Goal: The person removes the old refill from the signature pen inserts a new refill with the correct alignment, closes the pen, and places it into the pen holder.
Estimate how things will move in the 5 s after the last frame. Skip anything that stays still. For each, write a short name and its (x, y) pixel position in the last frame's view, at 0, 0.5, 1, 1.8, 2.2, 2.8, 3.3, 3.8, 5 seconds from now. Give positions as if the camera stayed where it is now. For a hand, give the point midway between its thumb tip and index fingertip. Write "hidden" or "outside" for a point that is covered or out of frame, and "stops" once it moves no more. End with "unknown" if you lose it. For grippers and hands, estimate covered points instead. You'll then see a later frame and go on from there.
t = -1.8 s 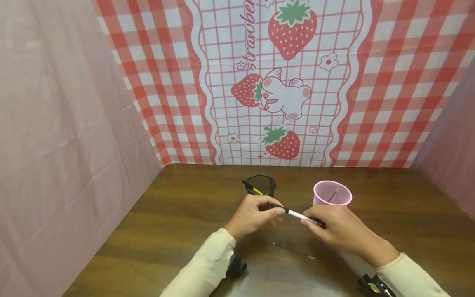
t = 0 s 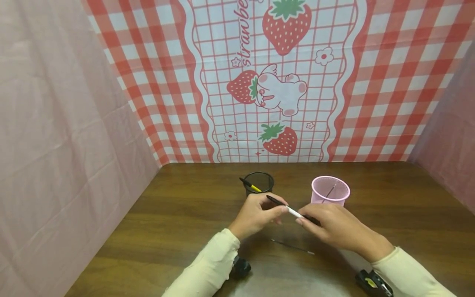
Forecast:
black and white pen: (292, 211) (288, 208) (287, 208) (284, 205) (283, 204) (279, 202) (277, 199) (269, 189) (250, 176)
left hand: (291, 207) (287, 202) (286, 202) (282, 198) (282, 197) (280, 195) (277, 192) (268, 185) (250, 172)

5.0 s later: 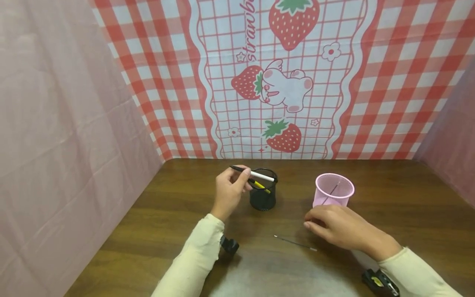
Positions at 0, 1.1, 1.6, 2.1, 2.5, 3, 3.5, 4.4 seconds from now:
black and white pen: (254, 173) (256, 176) (257, 180) (259, 182) (259, 183) (258, 192) stops
left hand: (255, 169) (256, 173) (260, 177) (261, 178) (263, 180) (262, 180) (258, 179) (258, 177)
right hand: (308, 224) (310, 225) (309, 225) (308, 227) (308, 226) (308, 227) (307, 228) (318, 217)

